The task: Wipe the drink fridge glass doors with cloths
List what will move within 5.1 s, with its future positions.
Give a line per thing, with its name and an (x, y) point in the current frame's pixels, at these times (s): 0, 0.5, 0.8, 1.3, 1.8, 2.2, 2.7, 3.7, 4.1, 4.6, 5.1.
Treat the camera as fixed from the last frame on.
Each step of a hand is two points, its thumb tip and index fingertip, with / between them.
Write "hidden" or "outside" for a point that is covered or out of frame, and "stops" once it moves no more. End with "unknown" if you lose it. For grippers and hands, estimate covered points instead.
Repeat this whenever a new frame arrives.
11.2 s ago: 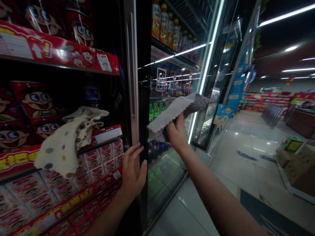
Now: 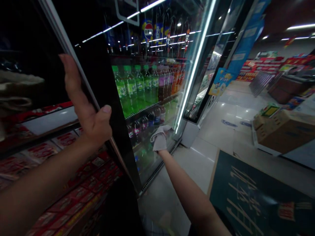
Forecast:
grey cloth: hidden hidden (124, 178) (124, 148) (116, 129) (117, 126) (121, 132) (195, 189) (175, 169) (134, 133) (122, 129)
glass drink fridge door: (150, 75) (150, 75) (150, 75) (150, 75) (150, 75) (157, 39) (157, 41) (239, 59) (195, 57) (168, 52) (158, 54)

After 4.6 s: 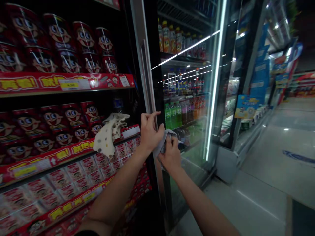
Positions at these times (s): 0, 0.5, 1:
grey cloth: (166, 141) (159, 139) (158, 140)
left hand: (160, 125)/(159, 113) (150, 126)/(150, 118) (125, 130)/(124, 123)
right hand: (160, 149)/(165, 134) (157, 147)/(158, 132) (156, 147)/(157, 133)

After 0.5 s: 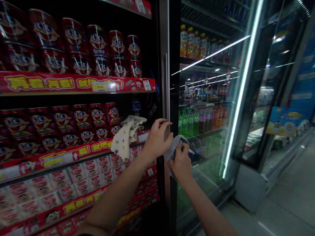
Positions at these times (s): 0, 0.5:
left hand: (170, 133)/(171, 124) (142, 133)/(141, 125)

